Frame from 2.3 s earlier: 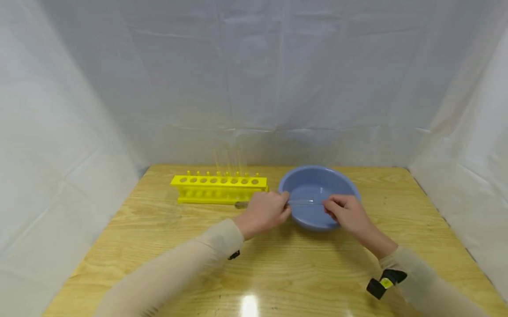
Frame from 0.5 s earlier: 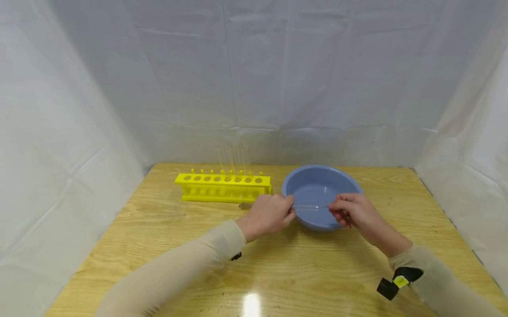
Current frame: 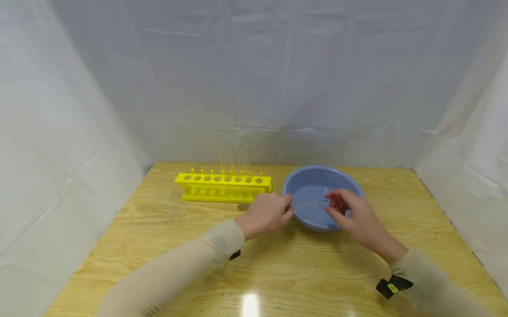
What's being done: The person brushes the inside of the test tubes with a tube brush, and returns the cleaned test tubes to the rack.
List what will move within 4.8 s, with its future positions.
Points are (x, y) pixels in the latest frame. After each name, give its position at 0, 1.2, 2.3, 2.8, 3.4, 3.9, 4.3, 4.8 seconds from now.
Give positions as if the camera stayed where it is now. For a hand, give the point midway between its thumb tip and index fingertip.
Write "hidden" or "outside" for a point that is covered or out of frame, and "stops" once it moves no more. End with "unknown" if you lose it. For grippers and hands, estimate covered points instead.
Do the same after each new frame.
right hand: (316, 205) (323, 210) (319, 210) (322, 209) (316, 208) (319, 212) (319, 213) (321, 217)

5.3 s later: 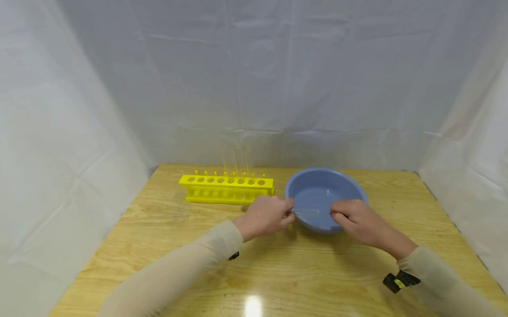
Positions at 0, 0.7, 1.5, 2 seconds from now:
clear glass test tube: (280, 210) (283, 211) (268, 211) (270, 209)
wire-handled tube brush: (291, 210) (303, 211) (327, 210) (337, 209)
left hand: (281, 212) (282, 215) (269, 213) (271, 213)
right hand: (327, 215) (338, 215) (363, 211) (374, 210)

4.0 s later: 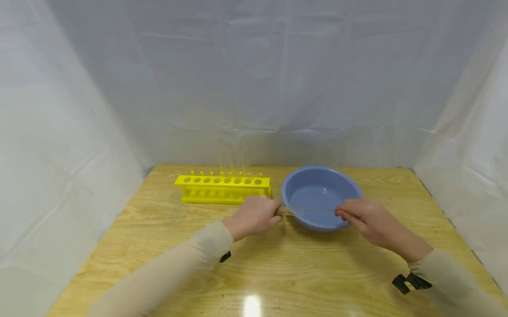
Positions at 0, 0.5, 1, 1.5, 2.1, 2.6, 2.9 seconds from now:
clear glass test tube: (267, 210) (270, 212) (271, 211) (272, 209) (276, 212) (280, 213) hidden
wire-handled tube brush: (293, 210) (280, 211) (280, 210) (282, 208) (287, 211) (291, 213) hidden
right hand: (328, 213) (311, 215) (316, 214) (321, 211) (327, 214) (331, 215) unknown

